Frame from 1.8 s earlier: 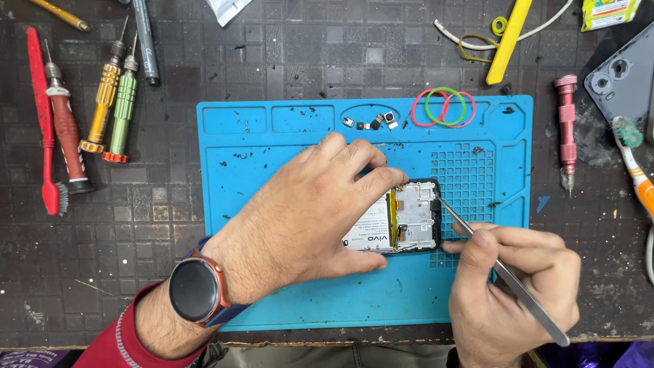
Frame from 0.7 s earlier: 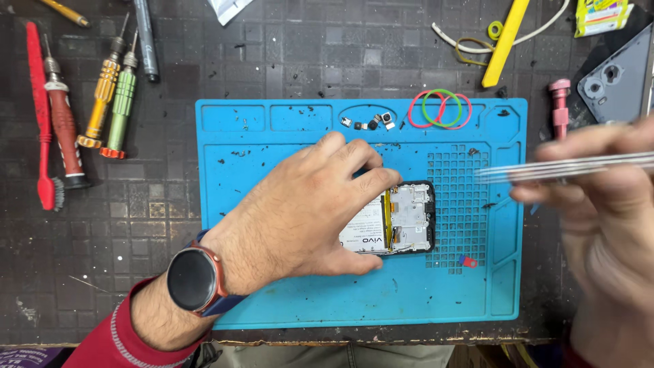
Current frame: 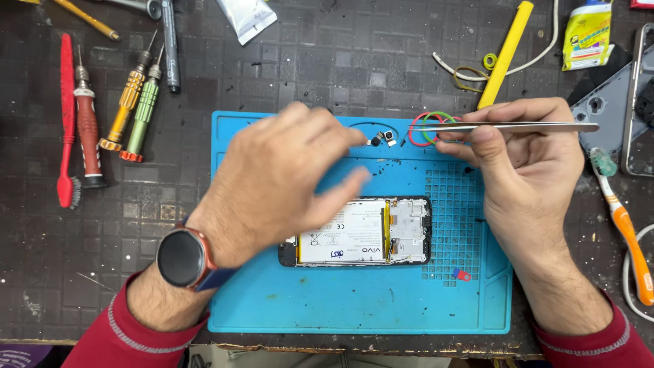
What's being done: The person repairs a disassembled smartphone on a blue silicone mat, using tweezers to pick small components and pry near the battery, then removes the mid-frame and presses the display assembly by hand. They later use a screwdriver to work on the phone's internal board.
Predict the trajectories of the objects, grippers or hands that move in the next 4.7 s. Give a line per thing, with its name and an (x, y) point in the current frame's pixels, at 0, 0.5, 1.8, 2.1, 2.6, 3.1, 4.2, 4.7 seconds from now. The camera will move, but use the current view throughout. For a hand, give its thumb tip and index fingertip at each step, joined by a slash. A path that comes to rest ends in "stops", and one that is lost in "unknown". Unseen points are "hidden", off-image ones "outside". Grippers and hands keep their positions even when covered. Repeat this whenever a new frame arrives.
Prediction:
metal tweezers: (508, 127) (549, 123) (469, 226) (477, 229) (466, 231) (458, 222) (452, 213) (442, 214)
tiny black and silver earpiece speaker: hidden hidden (451, 230) (456, 229) (434, 224) (417, 209) hidden (412, 207)
left hand: (363, 182)/(355, 145) (340, 144)/(339, 127) (432, 231)/(426, 214) (440, 239)/(428, 220) (420, 240)/(421, 211) (408, 221)/(395, 196) (356, 145)/(347, 97) (398, 228)/(396, 202)
right hand: (484, 119)/(500, 110) (512, 123)/(533, 108) (433, 236)/(449, 221) (440, 227)/(457, 209) (433, 220)/(447, 212) (423, 208)/(434, 202) (430, 213)/(437, 205) (415, 212)/(422, 200)

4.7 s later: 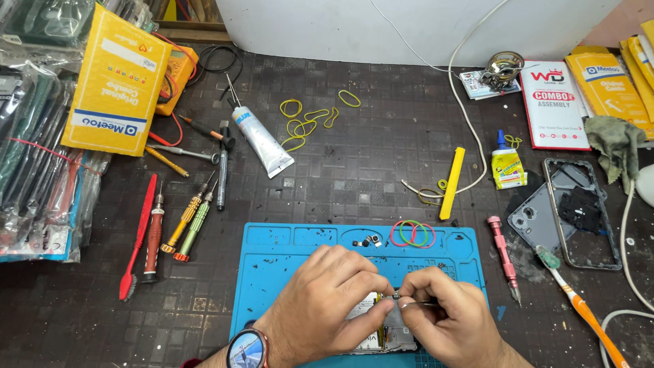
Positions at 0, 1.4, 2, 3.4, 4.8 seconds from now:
metal tweezers: (424, 304) (454, 269) (437, 288) (408, 313) (462, 279)
tiny black and silver earpiece speaker: (395, 295) hidden hidden hidden (431, 293)
left hand: (387, 309)/(383, 292) (393, 337)/(389, 290) (382, 365)/(387, 283) stops
right hand: (405, 303)/(408, 293) (438, 275)/(444, 265) (428, 300)/(422, 283) (411, 328)/(405, 308) (441, 302)/(441, 283)

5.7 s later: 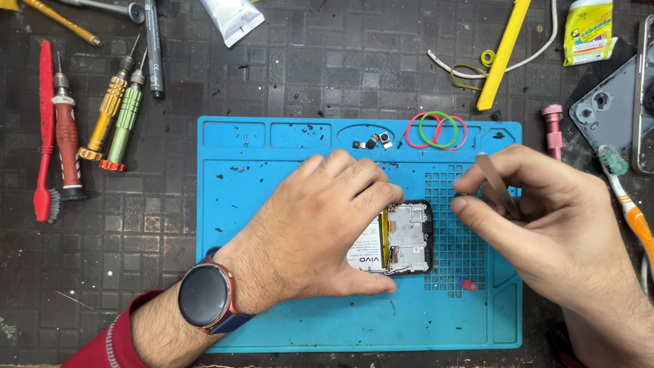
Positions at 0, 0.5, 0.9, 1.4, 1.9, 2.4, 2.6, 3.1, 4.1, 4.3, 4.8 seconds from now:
metal tweezers: (500, 190) (490, 184) (463, 211) (451, 217) (434, 229) (431, 228) (433, 226) (514, 165) (489, 148) (488, 146) (478, 145)
opened Vivo smartphone: (372, 241) (373, 241) (372, 241) (371, 241) (371, 241) (371, 240) (370, 240) (353, 245) stops
tiny black and silver earpiece speaker: (452, 199) (452, 193) hidden hidden hidden hidden hidden (429, 233) stops
left hand: (383, 291)/(391, 199) (384, 292)/(394, 199) (383, 289)/(393, 198) (385, 287)/(393, 199) (384, 286)/(391, 198) (384, 289)/(392, 198) (384, 289)/(392, 198) (395, 254)/(371, 139) (354, 181)/(356, 115) (353, 182)/(357, 114) unknown
right hand: (460, 208)/(462, 191) (467, 201)/(466, 189) (447, 227)/(447, 216) (436, 233)/(439, 216) (439, 243)/(443, 227) (444, 245)/(439, 223) (446, 242)/(441, 223) (510, 167)/(490, 147) (507, 140)/(515, 140) (502, 136)/(511, 137) (493, 134)/(502, 138)

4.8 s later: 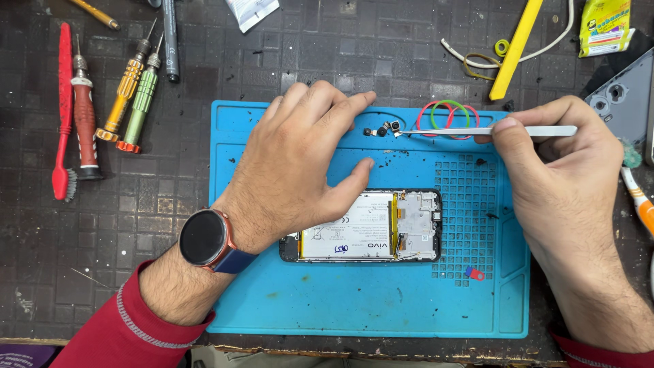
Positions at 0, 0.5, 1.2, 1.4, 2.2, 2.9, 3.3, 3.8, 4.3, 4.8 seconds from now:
metal tweezers: (488, 131) (488, 132) (517, 139) (530, 178) (503, 265) (502, 266) (506, 280) (492, 276) (482, 275) (486, 270)
opened Vivo smartphone: (361, 225) (361, 225) (361, 225) (361, 225) (375, 241) (378, 230) stops
large square camera module: (395, 127) (395, 127) (417, 118) (432, 148) (421, 207) (418, 210) (433, 210) (424, 203) stops
right hand: (504, 120)/(513, 124) (504, 120)/(512, 122) (540, 131)/(554, 136) (554, 179)/(564, 184) (516, 266)/(524, 265) (517, 267)/(520, 276) (527, 285)/(534, 295) (509, 279)/(515, 289) (498, 276)/(507, 287) (507, 274)/(517, 279)

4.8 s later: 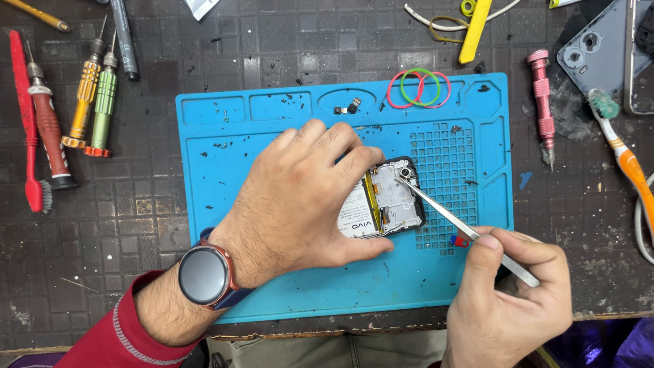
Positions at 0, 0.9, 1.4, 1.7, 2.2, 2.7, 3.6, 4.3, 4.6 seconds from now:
metal tweezers: (469, 232) (485, 216) (489, 219) (495, 223) (489, 215) (515, 207) (469, 37) (434, 50) (438, 51)
opened Vivo smartphone: (358, 205) (355, 208) (356, 207) (356, 206) (356, 207) (355, 207) (344, 206) stops
green rubber band: (420, 87) (420, 87) (420, 87) (420, 87) (420, 87) (420, 87) (420, 87) (396, 81) (396, 81)
pink rubber band: (434, 90) (434, 90) (434, 90) (434, 90) (434, 90) (434, 90) (434, 90) (421, 87) (422, 87)
left hand: (382, 245)/(373, 161) (372, 245)/(372, 164) (371, 244)/(371, 164) (372, 244)/(372, 164) (371, 245)/(370, 163) (372, 247)/(371, 165) (342, 143)/(329, 100) (339, 139)/(326, 94) (342, 138)/(328, 93)
right hand: (489, 233)/(499, 238) (505, 213)/(516, 211) (514, 213)/(521, 216) (523, 224)/(530, 226) (516, 211)/(530, 214) (546, 219)/(556, 227) (496, 18)/(487, 23) (456, 26)/(452, 28) (462, 25)/(455, 29)

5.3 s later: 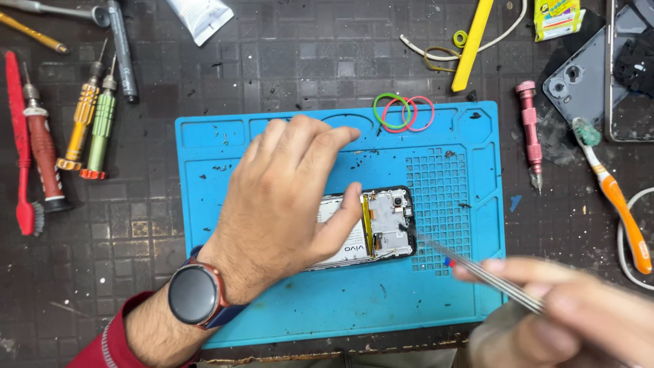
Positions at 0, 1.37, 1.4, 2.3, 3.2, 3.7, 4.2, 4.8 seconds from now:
metal tweezers: (503, 285) (416, 292) (416, 292) (484, 288) (482, 283) (497, 298) (480, 108) (422, 103)
left hand: (353, 191)/(350, 134) (387, 244)/(385, 229) (388, 244)/(385, 229) (395, 252)/(396, 237) (393, 251)/(396, 236) (393, 250)/(395, 235) (329, 160)/(330, 126) (331, 164)/(326, 124)
right hand: (581, 241)/(552, 231) (409, 300)/(411, 308) (409, 300)/(411, 308) (509, 294)/(524, 287) (499, 296)/(514, 287) (516, 313)/(527, 301) (521, 90)/(513, 88) (441, 80)/(441, 80)

